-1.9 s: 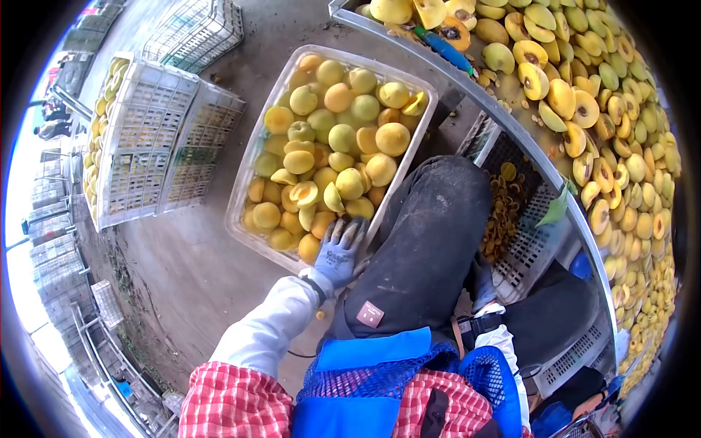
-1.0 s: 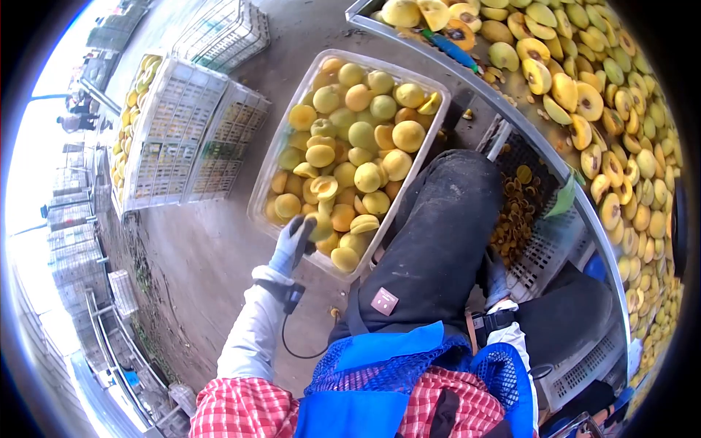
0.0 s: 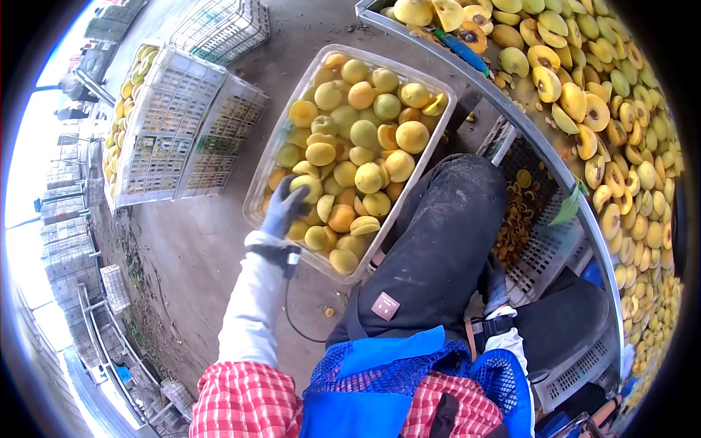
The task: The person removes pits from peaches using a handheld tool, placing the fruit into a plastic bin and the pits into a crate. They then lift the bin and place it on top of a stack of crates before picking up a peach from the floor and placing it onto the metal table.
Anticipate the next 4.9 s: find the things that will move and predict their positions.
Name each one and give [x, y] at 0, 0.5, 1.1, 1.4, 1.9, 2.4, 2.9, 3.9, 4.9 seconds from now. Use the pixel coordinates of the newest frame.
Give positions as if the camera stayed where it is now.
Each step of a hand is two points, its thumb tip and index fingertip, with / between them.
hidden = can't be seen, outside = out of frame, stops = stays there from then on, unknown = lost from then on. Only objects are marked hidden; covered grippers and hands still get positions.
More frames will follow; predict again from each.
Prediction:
green-handled pitting tool: hidden hidden hidden hidden hidden hidden hidden [563, 261] [578, 258]
orange-yellow peach half: [547, 83] [547, 83] [547, 83] [547, 83] [547, 83] [547, 83] [547, 83] hidden [521, 247]
left hand: [305, 187]/[305, 177] [299, 217]/[274, 201] [330, 170]/[307, 144] [336, 163]/[321, 130] [340, 159]/[325, 136] [348, 149]/[332, 122] [375, 153]/[350, 123] [599, 126]/[594, 89] [576, 236]/[571, 207]
right hand: [483, 253]/[477, 249] [480, 252]/[475, 247] [487, 252]/[482, 249] [482, 254]/[478, 250] [482, 256]/[478, 251] [481, 256]/[477, 251] [478, 258]/[475, 253] [560, 268]/[547, 265] [573, 268]/[562, 256]

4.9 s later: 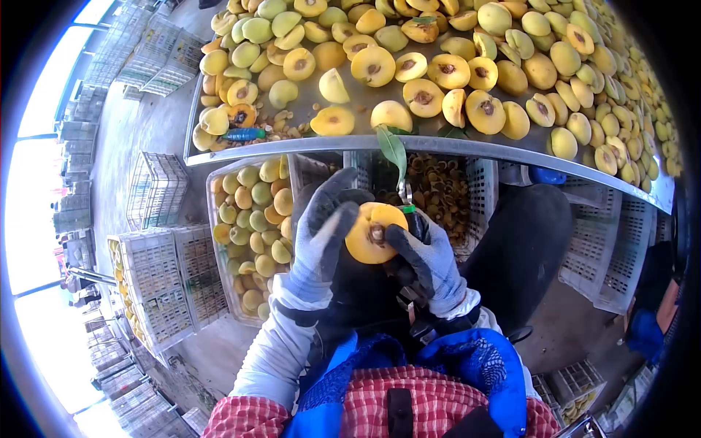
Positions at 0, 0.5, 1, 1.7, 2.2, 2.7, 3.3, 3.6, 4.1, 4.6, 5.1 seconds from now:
green-handled pitting tool: [407, 206] [383, 245] [386, 259] [377, 274] [384, 249] [390, 252] [405, 247] [394, 240] [399, 223] [372, 237] [359, 281]
orange-yellow peach half: [376, 232] [352, 232] [367, 239] [388, 238] [238, 279] [252, 298] [256, 281] hidden hidden hidden hidden
yellow peach half: [332, 120] [332, 120] [332, 120] [332, 120] [332, 120] [332, 120] [332, 120] [332, 120] [342, 112] [350, 221] [344, 256]
left hand: [348, 207]/[349, 177] [343, 233]/[343, 206] [360, 230]/[369, 220] [370, 234]/[387, 220] [205, 287]/[222, 279] [253, 302]/[233, 297] [261, 278]/[236, 272] [270, 275]/[245, 266] [351, 124]/[325, 102] [336, 203]/[344, 188] [339, 244]/[350, 231]
right hand: [394, 226]/[388, 219] [380, 258]/[389, 245] [378, 273]/[382, 264] [393, 271]/[375, 305] [399, 241]/[372, 266] [402, 244]/[379, 265] [415, 241]/[397, 261] [399, 237]/[387, 255] [407, 222]/[386, 244] [364, 244]/[374, 238] [369, 273]/[361, 315]

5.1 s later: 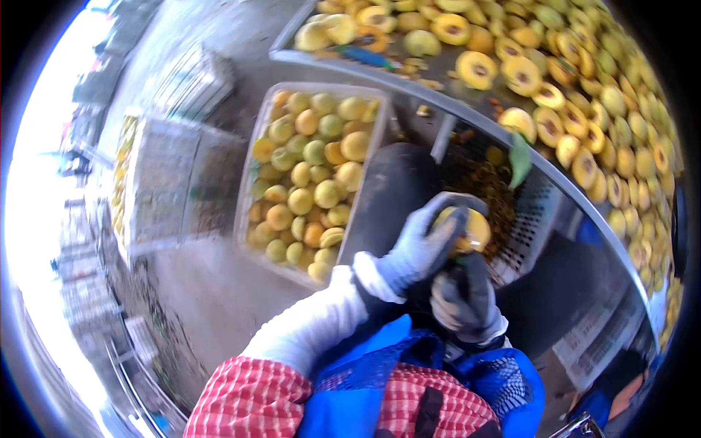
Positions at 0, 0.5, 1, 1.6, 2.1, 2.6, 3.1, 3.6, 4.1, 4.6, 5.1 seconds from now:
green-handled pitting tool: [462, 261] [470, 237] [472, 233] [518, 217] [510, 224] [488, 243] [483, 245] [472, 260] [480, 237] [451, 242] [458, 242]
yellow peach half: [464, 230] [277, 181] hidden hidden hidden hidden hidden hidden hidden hidden hidden
pale yellow peach half: [476, 70] [476, 70] [476, 70] [482, 63] [504, 201] [479, 215] [476, 219] [473, 228] [377, 231] [270, 240] hidden
left hand: [466, 215]/[476, 207] [280, 180]/[270, 171] [305, 185]/[280, 163] [490, 75]/[475, 47] [513, 176]/[511, 171] [485, 204]/[484, 191] [483, 215]/[478, 194] [480, 224]/[490, 213] [369, 213]/[383, 196] [287, 243]/[272, 228] [279, 212]/[272, 216]
right hand: [475, 256]/[449, 297] [484, 236]/[454, 245] [483, 228]/[456, 238] [527, 225]/[493, 227] [501, 227]/[506, 227] [476, 248]/[475, 239] [478, 250]/[465, 245] [485, 248]/[477, 286] [488, 242]/[483, 256] [468, 240]/[440, 254] [469, 240]/[445, 252]

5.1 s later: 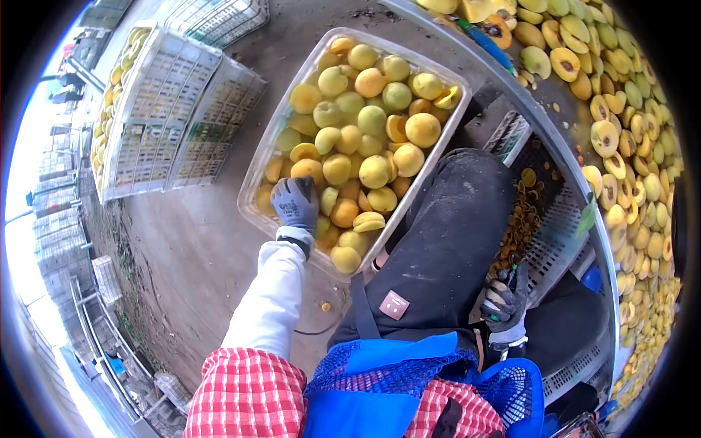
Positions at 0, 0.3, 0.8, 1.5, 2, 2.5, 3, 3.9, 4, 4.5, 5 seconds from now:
green-handled pitting tool: [514, 269] [534, 273] [535, 266] [526, 263] [557, 274] [572, 268] [590, 280] [563, 293] [559, 292] [545, 302] [535, 308]
yellow peach half: [590, 181] [590, 181] [590, 181] [590, 181] [590, 181] [598, 192] [598, 268] [564, 269] [564, 271] [561, 274] [546, 280]
green leaf sprig: [586, 218] [586, 218] [586, 218] [586, 218] [586, 218] [578, 208] [549, 294] [539, 310] [538, 311] [533, 319] [540, 334]
left hand: [311, 180]/[301, 182] [324, 183]/[308, 182] [374, 238]/[362, 219] [376, 192]/[364, 182] [473, 155]/[463, 133] [599, 214]/[598, 172] [613, 275]/[601, 242] [571, 272]/[568, 256] [569, 276]/[566, 262] [563, 288]/[568, 263] [552, 281]/[546, 267]
right hand: [520, 269]/[504, 278] [542, 271]/[524, 281] [542, 263]/[522, 267] [536, 260]/[510, 266] [560, 279]/[539, 277] [572, 275]/[559, 271] [583, 285]/[580, 268] [561, 300]/[552, 286] [561, 297]/[540, 292] [555, 295]/[548, 290] [542, 344]/[534, 334]

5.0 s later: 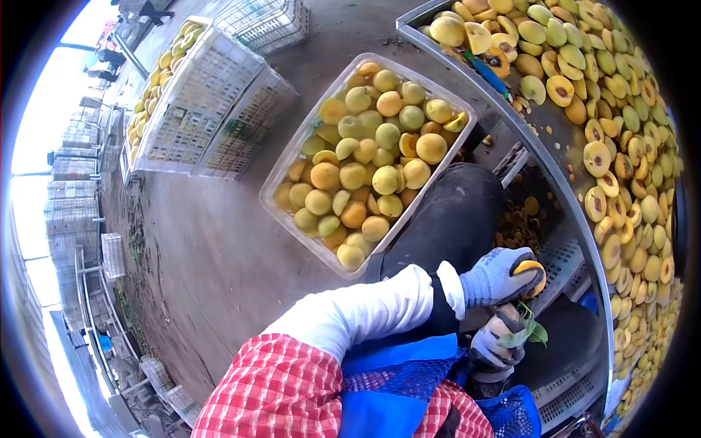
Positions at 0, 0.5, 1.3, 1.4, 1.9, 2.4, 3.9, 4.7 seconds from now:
green-handled pitting tool: [519, 306] [548, 314] [495, 284] [493, 282] [497, 280] [532, 281] [552, 300] [520, 276]
yellow peach half: [530, 278] [509, 269] [286, 201] [286, 202] hidden hidden hidden hidden
orange-yellow peach half: [596, 204] [596, 204] [596, 204] [596, 204] [596, 204] [596, 204] [559, 274] [389, 192]
green leaf sprig: [525, 333] [546, 359] [498, 274] [496, 272] [487, 295] [517, 266] [514, 327] [505, 281]
left hand: [536, 278]/[531, 268] [510, 245]/[515, 257] [298, 211]/[283, 191] [299, 213]/[284, 193] [293, 173]/[287, 176] [389, 151]/[385, 139] [572, 274]/[575, 258] [384, 178]/[380, 172]
right hand: [526, 341]/[518, 332] [554, 341]/[541, 347] [514, 276]/[499, 283] [512, 273]/[497, 279] [514, 269]/[498, 273] [536, 278]/[522, 274] [559, 301]/[541, 308] [528, 279]/[514, 281]

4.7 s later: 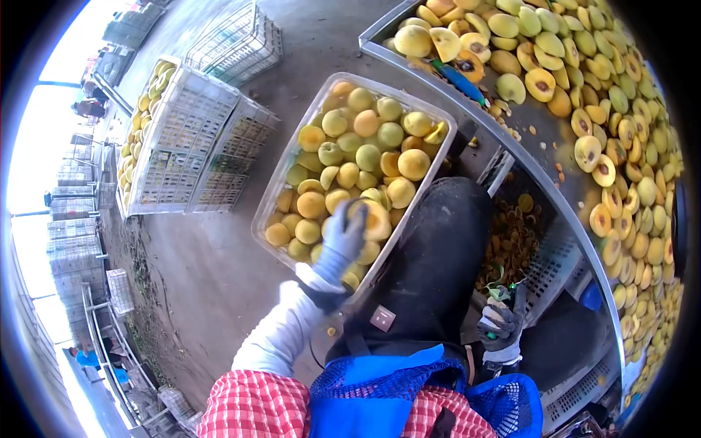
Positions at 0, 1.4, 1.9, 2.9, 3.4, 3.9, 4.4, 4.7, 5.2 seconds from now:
green-handled pitting tool: [513, 288] [500, 280] [532, 271] [566, 290] [541, 302] [529, 296] [524, 297] [517, 310] [512, 310]
large yellow peach half: [587, 152] [587, 152] [587, 152] [547, 266] [533, 278] [532, 274] [522, 274] [527, 284] [515, 283]
green leaf sprig: [498, 293] [486, 288] hidden hidden hidden hidden hidden [488, 335] [476, 344]
left hand: [364, 208]/[360, 201] [300, 189]/[293, 189] [510, 157]/[510, 143] [568, 270]/[566, 248] [550, 280]/[545, 258] [551, 273]/[548, 252] [534, 280]/[536, 255] [544, 286]/[545, 272] [527, 274]/[528, 271]
right hand: [523, 288]/[506, 295] [511, 274]/[491, 285] [533, 280]/[510, 280] [554, 287]/[562, 276] [534, 307]/[540, 295] [524, 298]/[519, 286] [506, 317]/[502, 305] [524, 302]/[508, 318] [522, 303]/[512, 333]

